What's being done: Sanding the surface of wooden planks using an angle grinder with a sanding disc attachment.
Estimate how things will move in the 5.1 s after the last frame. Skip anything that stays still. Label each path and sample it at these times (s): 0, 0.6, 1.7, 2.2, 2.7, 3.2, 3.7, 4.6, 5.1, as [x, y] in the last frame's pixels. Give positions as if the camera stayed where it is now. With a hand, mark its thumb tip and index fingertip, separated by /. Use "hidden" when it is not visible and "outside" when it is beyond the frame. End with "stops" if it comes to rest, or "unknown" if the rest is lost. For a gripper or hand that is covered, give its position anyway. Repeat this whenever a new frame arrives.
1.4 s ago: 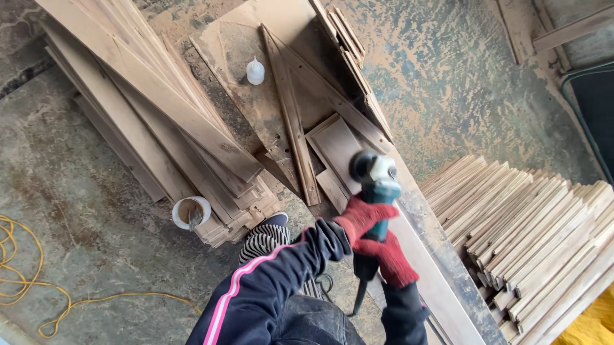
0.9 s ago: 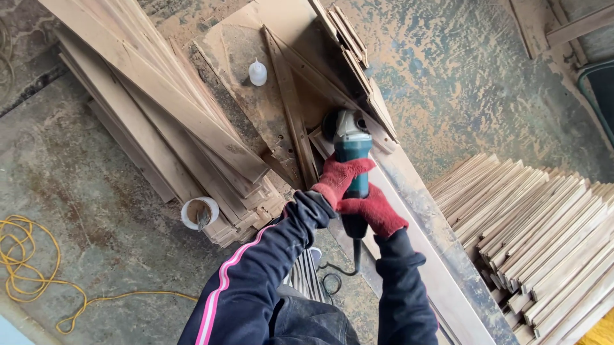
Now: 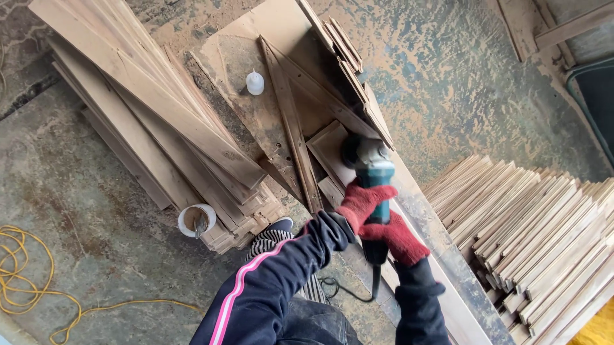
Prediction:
teal angle grinder with sanding disc: [374, 190] [373, 186] [405, 286] [345, 178] [360, 199] [342, 164] [389, 253] [409, 271] [384, 238]
left hand: [396, 187]/[380, 179] [396, 183]/[379, 177] [421, 300]/[412, 285] [359, 181]/[348, 174] [375, 202]/[363, 192] [352, 167]/[343, 161] [407, 262]/[397, 250] [416, 283]/[408, 266] [394, 246]/[384, 231]
right hand: [357, 234]/[362, 218] [359, 234]/[363, 218] [376, 311]/[377, 305] [321, 217]/[332, 209] [328, 228]/[340, 223] [319, 200]/[330, 193] [360, 278]/[363, 269] [375, 284]/[384, 278] [354, 259]/[364, 253]

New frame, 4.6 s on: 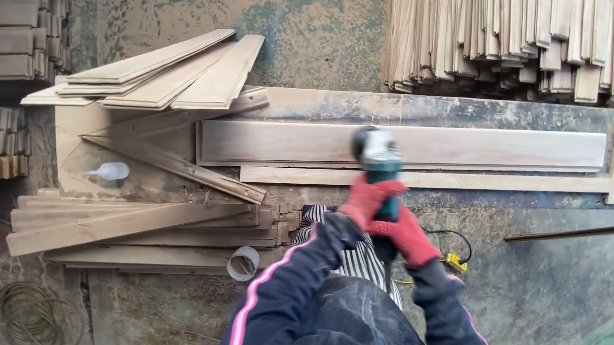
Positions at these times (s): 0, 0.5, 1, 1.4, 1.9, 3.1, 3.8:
teal angle grinder with sanding disc: [382, 182] [336, 179] [231, 183] [388, 188] [350, 183] [388, 187] [217, 173]
left hand: [398, 184]/[385, 174] [351, 176]/[338, 169] [243, 170]/[232, 170] [407, 192]/[391, 178] [369, 182]/[353, 173] [401, 191]/[392, 182] [225, 160]/[212, 168]
right hand: [356, 229]/[367, 210] [320, 228]/[334, 207] [234, 236]/[249, 207] [362, 230]/[374, 218] [331, 228]/[343, 213] [376, 222]/[375, 213] [217, 224]/[230, 199]

